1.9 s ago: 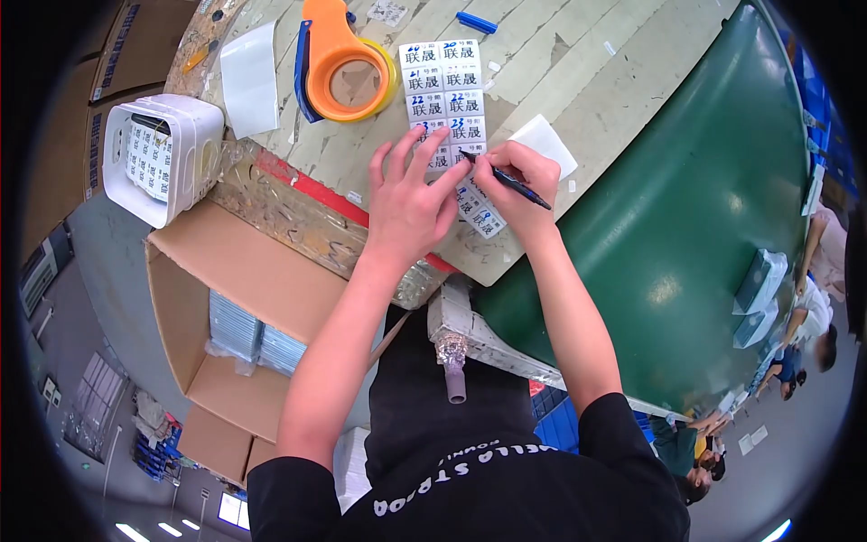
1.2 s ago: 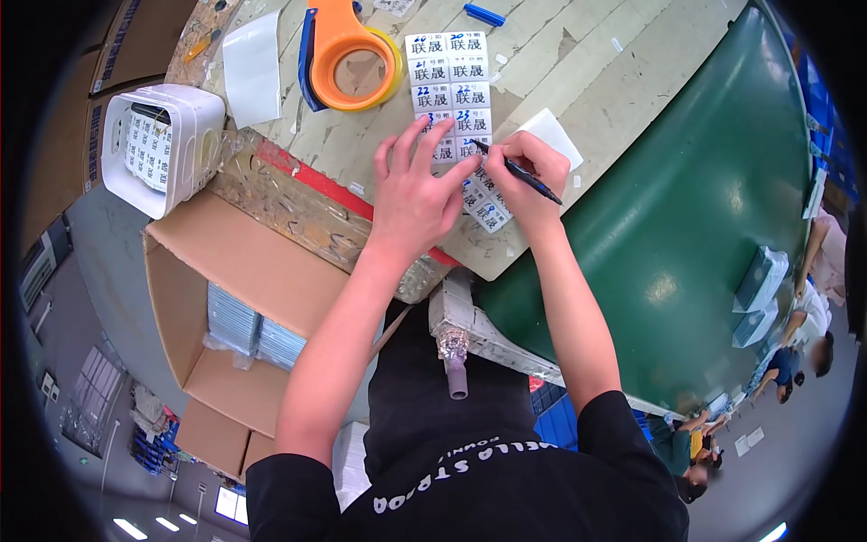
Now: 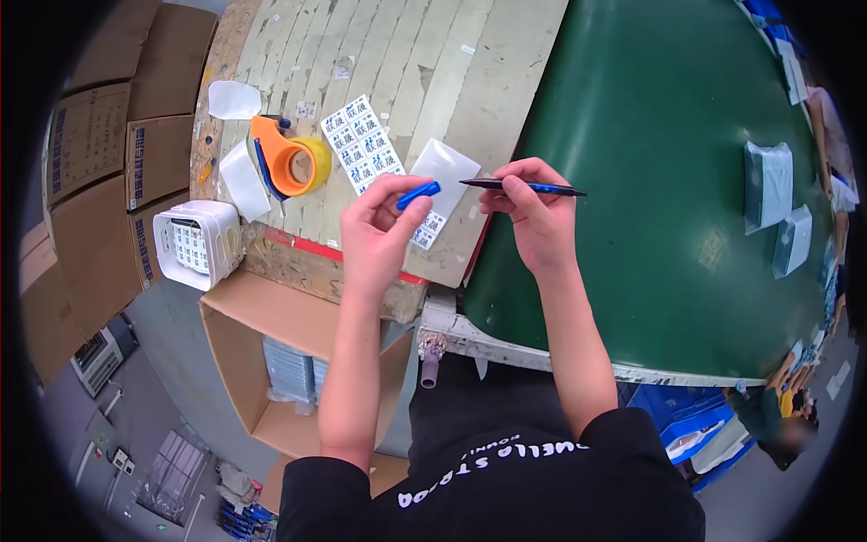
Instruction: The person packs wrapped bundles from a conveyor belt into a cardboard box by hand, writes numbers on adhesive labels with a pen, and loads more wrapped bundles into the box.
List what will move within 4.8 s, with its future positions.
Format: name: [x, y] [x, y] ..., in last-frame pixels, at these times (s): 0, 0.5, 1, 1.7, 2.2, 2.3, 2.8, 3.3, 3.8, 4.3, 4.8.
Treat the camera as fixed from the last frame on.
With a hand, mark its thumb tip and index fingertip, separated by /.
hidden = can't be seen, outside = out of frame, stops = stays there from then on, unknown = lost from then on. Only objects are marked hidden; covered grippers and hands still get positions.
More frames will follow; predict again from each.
black and blue marker pen: [526, 186] [514, 200] [483, 182] [380, 80] stops
blue pen cap: [419, 194] [422, 208] [443, 192] [368, 117] [377, 112] stops
plastic-wrapped light blue bundle: [767, 186] [767, 186] [767, 186] [767, 186] [773, 179] [760, 166] [678, 284] [571, 441] [361, 490] [272, 364] [267, 335]
left hand: [426, 200]/[427, 180] [433, 220]/[434, 198] [445, 197]/[450, 177] [388, 115]/[369, 114] [646, 328]/[645, 325] [634, 342]/[634, 339] [652, 318]/[642, 296] [528, 499]/[502, 458] [351, 516]/[338, 492] [270, 396]/[268, 385] [296, 365]/[291, 357]
right hand: [508, 176]/[505, 174] [493, 193]/[491, 194] [467, 177]/[459, 186] [654, 286]/[649, 289] [787, 213]/[792, 207] [764, 190]/[781, 176] [705, 317]/[735, 287] [603, 456]/[628, 417] [364, 510]/[347, 489] [262, 363]/[250, 334] [318, 397]/[308, 382]

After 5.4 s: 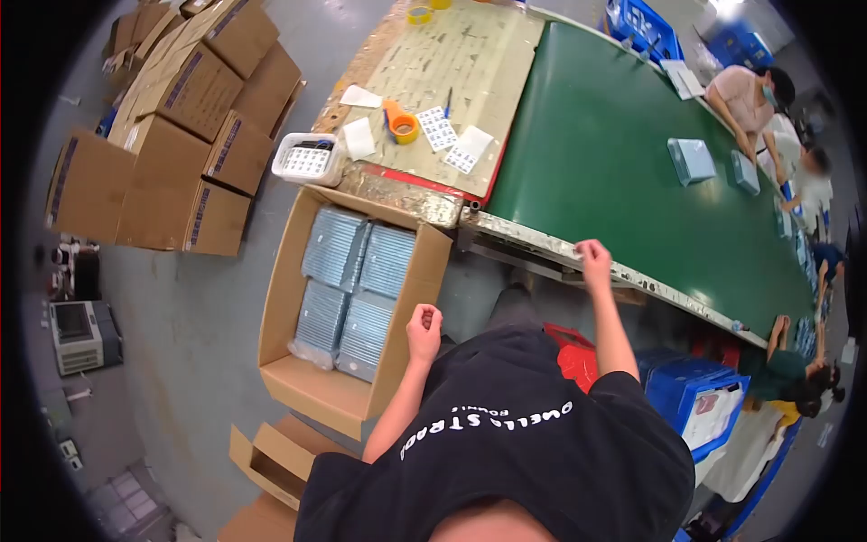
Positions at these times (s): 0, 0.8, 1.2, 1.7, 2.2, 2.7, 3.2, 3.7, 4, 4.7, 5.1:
plastic-wrapped light blue bundle: [691, 161] [686, 156] [661, 181] [619, 203] [478, 216] [367, 269] [372, 259] stops
plastic-wrapped light blue bundle: [744, 172] [744, 172] [744, 172] [744, 172] [744, 172] [744, 172] [744, 172] [744, 172] [697, 184] [612, 202] [587, 205]
left hand: [438, 310]/[436, 312] [590, 234]/[587, 237] [617, 198]/[609, 200] [611, 200]/[594, 196] [458, 243]/[427, 239] [359, 287]/[355, 290] [361, 294]/[350, 295] [522, 221]/[521, 216] [590, 201]/[591, 198] [591, 202]/[580, 203] [576, 210]/[553, 201]
right hand: [584, 242]/[580, 245] [672, 169]/[688, 154] [653, 210]/[659, 187] [638, 212]/[646, 201] [519, 220]/[515, 179] [378, 259]/[375, 234] [450, 190]/[440, 173] [689, 186]/[705, 176] [689, 180]/[707, 171] [630, 200]/[642, 181] [602, 192]/[602, 179]

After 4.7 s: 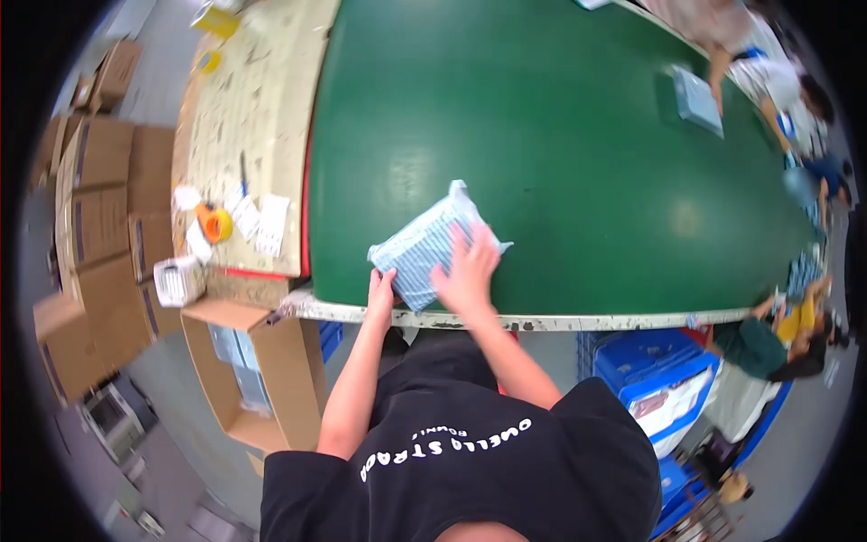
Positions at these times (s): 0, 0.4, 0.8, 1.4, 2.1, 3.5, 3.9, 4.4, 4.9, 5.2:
plastic-wrapped light blue bundle: [436, 248] [398, 260] [224, 391] [240, 386] stops
plastic-wrapped light blue bundle: [698, 100] [698, 100] [698, 100] [698, 100] [698, 100] [587, 93] [448, 223] [419, 245] [271, 344] [230, 419]
left hand: [395, 268]/[392, 261] [367, 298]/[344, 288] [227, 414]/[223, 413] [247, 398]/[242, 402] [336, 347]/[336, 340] [395, 312]/[401, 311] [393, 255]/[399, 250] [384, 268]/[382, 264] [272, 373]/[263, 366] [246, 429]/[245, 427]
right hand: [439, 265]/[458, 226] [386, 274]/[398, 238] [215, 397]/[202, 374] [231, 386]/[222, 367] [442, 296]/[443, 282] [536, 144]/[561, 107] [424, 307]/[419, 263] [447, 230]/[453, 200] [281, 362]/[273, 319] [238, 425]/[213, 402]

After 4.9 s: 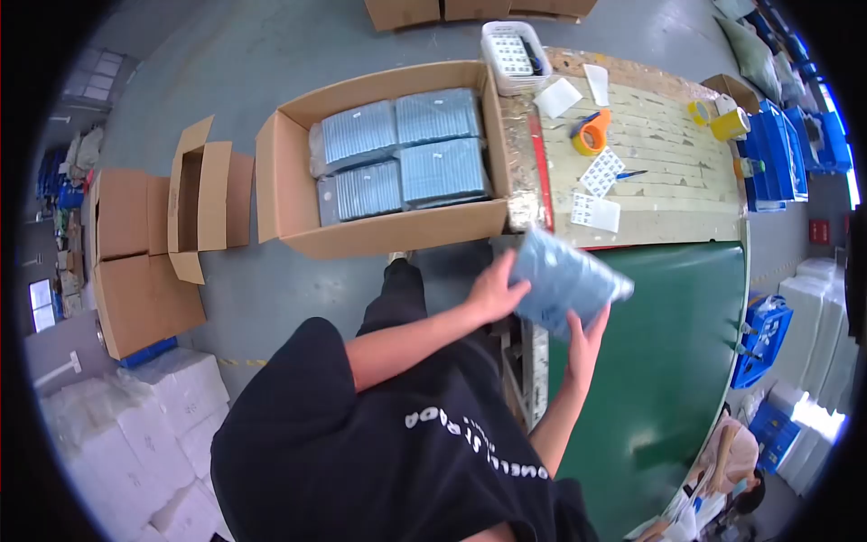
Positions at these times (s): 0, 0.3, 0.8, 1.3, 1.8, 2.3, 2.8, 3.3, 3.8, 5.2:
plastic-wrapped light blue bundle: [565, 285] [351, 147] [350, 178] [362, 182] [362, 182] hidden hidden hidden hidden hidden
left hand: [525, 281]/[516, 255] [345, 180]/[335, 168] [342, 195]/[337, 187] [346, 210]/[353, 201] [464, 325]/[467, 327] [455, 316]/[455, 311] [527, 394]/[525, 394] [542, 412]/[539, 414] [550, 412]/[554, 416] outside
right hand: [567, 315]/[603, 300] [371, 179]/[409, 136] [359, 177]/[367, 162] [470, 259]/[469, 249] [466, 440]/[467, 435] [391, 411]/[390, 406] [417, 419]/[417, 414] [455, 440]/[453, 435] [486, 470]/[490, 469] outside

